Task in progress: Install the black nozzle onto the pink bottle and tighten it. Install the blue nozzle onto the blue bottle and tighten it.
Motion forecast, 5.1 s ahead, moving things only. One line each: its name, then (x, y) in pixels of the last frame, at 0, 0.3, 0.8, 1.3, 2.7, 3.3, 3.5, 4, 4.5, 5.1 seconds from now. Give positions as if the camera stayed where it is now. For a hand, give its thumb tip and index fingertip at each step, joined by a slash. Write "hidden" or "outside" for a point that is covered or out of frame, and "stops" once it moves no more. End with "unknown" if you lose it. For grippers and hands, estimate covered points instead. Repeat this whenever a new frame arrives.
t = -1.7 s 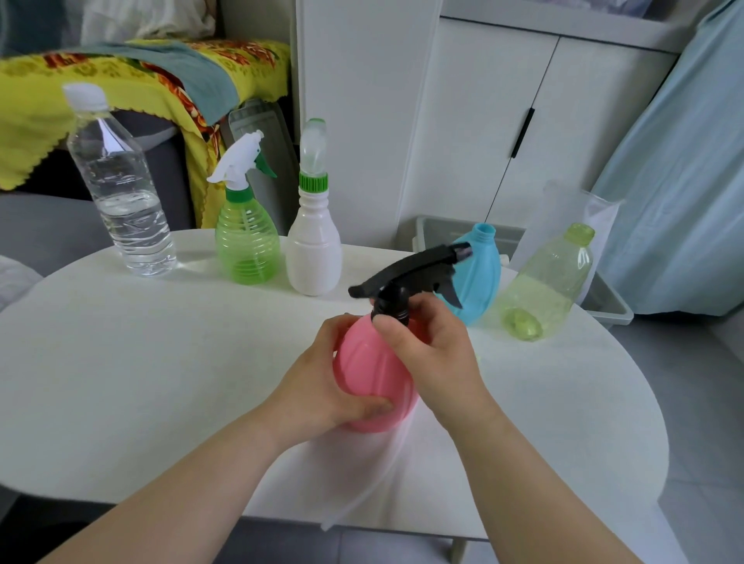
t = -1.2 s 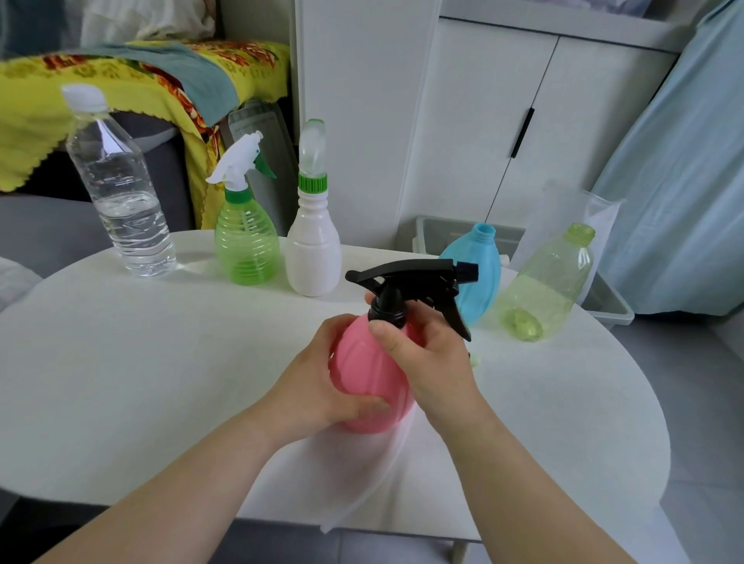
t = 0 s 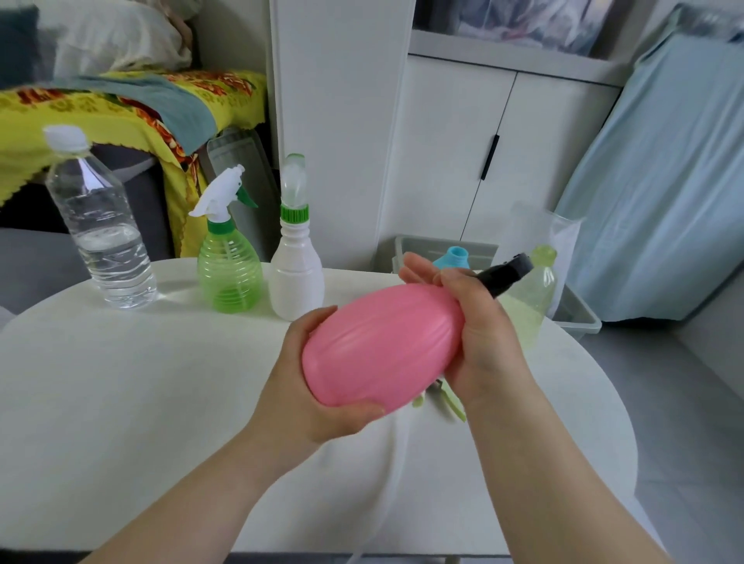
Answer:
pink bottle: (384, 347) (369, 349) (330, 357) (340, 321) (368, 284) stops
black spray nozzle: (500, 277) (479, 280) (343, 258) (356, 222) (381, 215) stops
blue bottle: (452, 261) (452, 261) (452, 261) (452, 261) (452, 261) (452, 261) (452, 261) (452, 261) (452, 296) (460, 299)
blue and gray spray nozzle: hidden hidden (349, 361) (349, 361) (349, 361) (329, 345) (328, 344) (491, 317) (596, 347) (582, 339)
left hand: (380, 430)/(348, 317) (383, 427)/(334, 318) (355, 420)/(314, 303) (329, 379)/(290, 292) (286, 378)/(283, 335) (274, 390)/(276, 354) (272, 390)/(275, 351) (327, 387)/(339, 371) (469, 307)/(424, 254) (482, 310)/(436, 259)
right hand: (432, 272)/(404, 268) (410, 276)/(398, 275) (297, 318)/(300, 322) (314, 256)/(324, 258) (361, 257)/(387, 235) (326, 351)/(353, 326) (326, 354)/(349, 331) (495, 329)/(481, 326) (585, 367)/(573, 353) (570, 361)/(556, 346)

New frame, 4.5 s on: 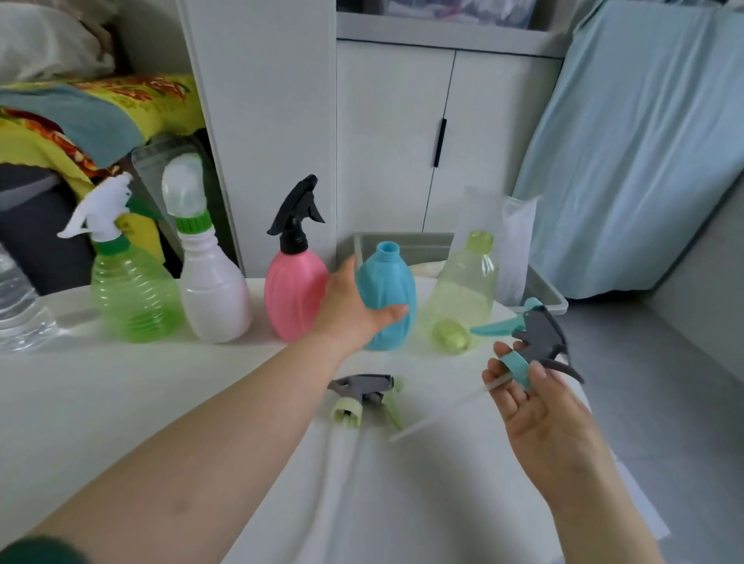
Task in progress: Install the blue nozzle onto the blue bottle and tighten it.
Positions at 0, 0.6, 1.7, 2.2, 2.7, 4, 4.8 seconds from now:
blue bottle: (386, 298) (393, 300) (191, 442) (209, 433) (210, 434) (214, 428) (217, 424)
blue and gray spray nozzle: (534, 343) (517, 336) (279, 196) (143, 320) (175, 326) (152, 333) (190, 320)
left hand: (407, 307)/(357, 253) (422, 309)/(369, 257) (213, 494)/(181, 368) (235, 467)/(192, 358) (242, 462)/(190, 365) (224, 469)/(201, 377) (226, 466)/(200, 372)
right hand: (527, 366)/(511, 352) (511, 361)/(493, 345) (299, 226)/(287, 218) (183, 369)/(159, 351) (177, 380)/(161, 363) (180, 372)/(201, 335) (187, 370)/(201, 353)

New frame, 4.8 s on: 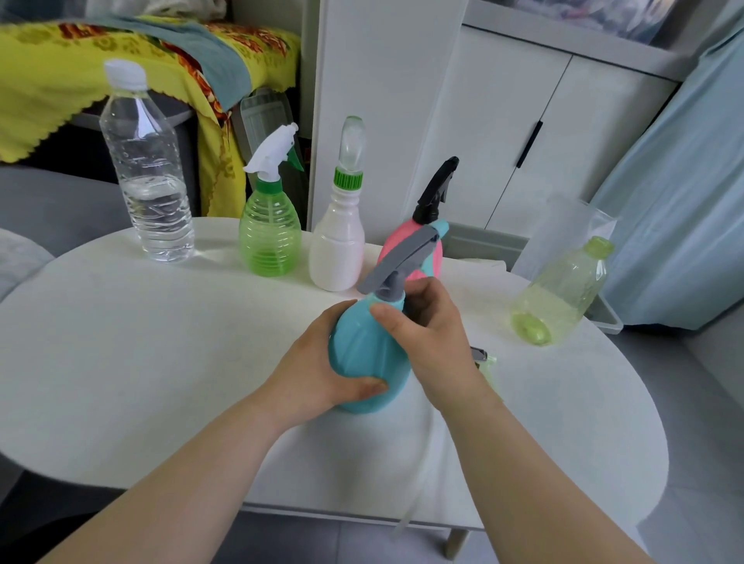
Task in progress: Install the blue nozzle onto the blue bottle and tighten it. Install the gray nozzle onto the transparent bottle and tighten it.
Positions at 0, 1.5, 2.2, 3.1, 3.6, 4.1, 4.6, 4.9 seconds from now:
blue bottle: (370, 355) (394, 370) (388, 348) (472, 279) (479, 274) stops
blue and gray spray nozzle: (402, 263) (453, 252) (446, 265) (513, 208) (507, 205) stops
gray and green spray nozzle: (479, 359) (479, 359) (479, 359) (479, 359) (479, 359) (472, 351) (655, 366) (740, 371)
left hand: (385, 388)/(370, 309) (406, 431)/(390, 319) (405, 403)/(365, 298) (381, 369)/(371, 327) (381, 369)/(372, 327) (370, 375)/(364, 334) (377, 386)/(378, 358) (538, 348)/(539, 321)
right hand: (366, 304)/(387, 293) (387, 306)/(403, 310) (391, 287)/(403, 281) (480, 226)/(494, 219) (492, 243)/(515, 233) (442, 350)/(465, 348) (597, 354)/(575, 366) (661, 358)/(644, 356)

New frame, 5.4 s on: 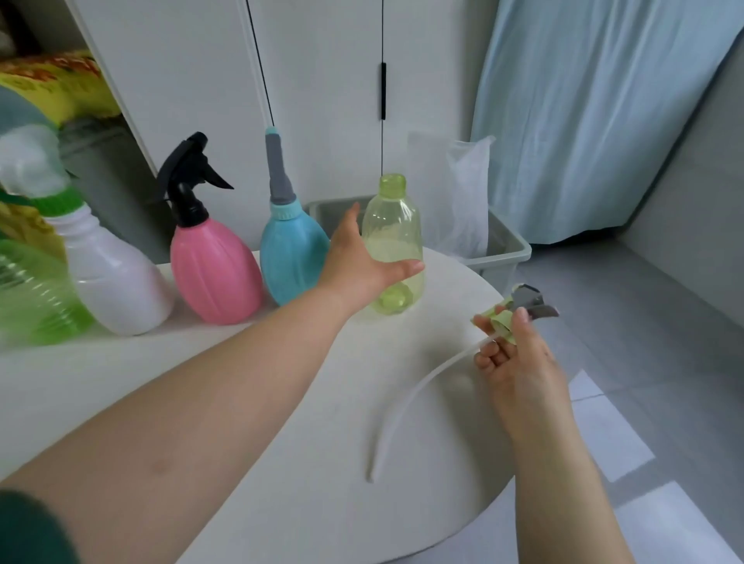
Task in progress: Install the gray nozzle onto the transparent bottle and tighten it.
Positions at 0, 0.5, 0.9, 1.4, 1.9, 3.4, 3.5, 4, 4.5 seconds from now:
transparent yellow-green bottle: (393, 244) (391, 259) (258, 346) (109, 463) (42, 492) (75, 437) (75, 437) (100, 418) (114, 411)
gray and green spray nozzle: (520, 310) (544, 310) (590, 344) hidden hidden hidden hidden hidden hidden
left hand: (420, 260)/(362, 203) (414, 272)/(370, 221) (291, 380)/(258, 273) (119, 532)/(116, 388) (43, 561)/(40, 409) (135, 461)/(31, 387) (125, 466)/(34, 388) (153, 441)/(48, 380) (157, 433)/(66, 368)
right hand: (511, 307)/(493, 311) (541, 307)/(516, 307) (571, 312)/(549, 299) (564, 129)/(504, 115) outside/(4, 187) (20, 351)/outside (7, 350)/outside (4, 351)/outside (17, 344)/outside

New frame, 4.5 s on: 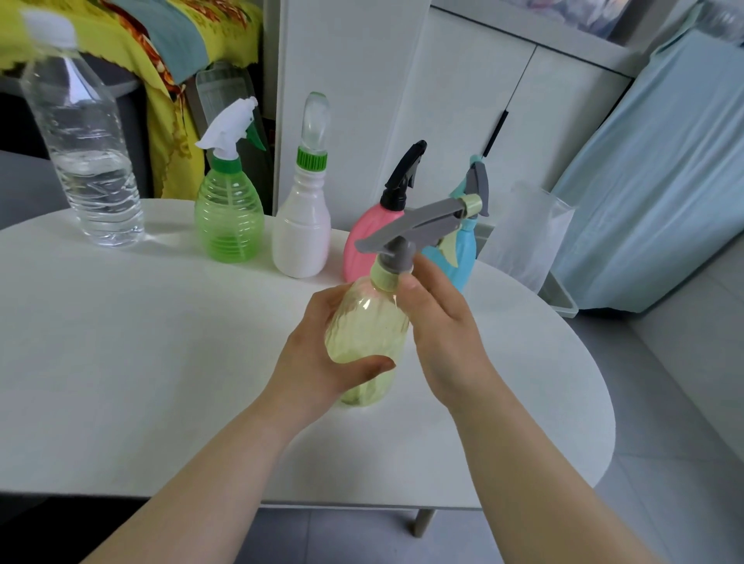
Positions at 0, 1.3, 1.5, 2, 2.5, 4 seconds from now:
transparent yellow-green bottle: (367, 338) (366, 332) (368, 329) (371, 334) (385, 330) (507, 270)
gray and green spray nozzle: (416, 233) (421, 234) (426, 233) (428, 232) (458, 224) (558, 197)
left hand: (390, 364)/(361, 298) (393, 358)/(368, 289) (392, 377)/(365, 278) (394, 371)/(368, 289) (403, 395)/(372, 319) (346, 349)/(350, 319)
right hand: (387, 276)/(377, 247) (359, 271)/(376, 252) (368, 274)/(366, 252) (360, 272)/(370, 259) (385, 260)/(394, 272) (524, 223)/(527, 225)

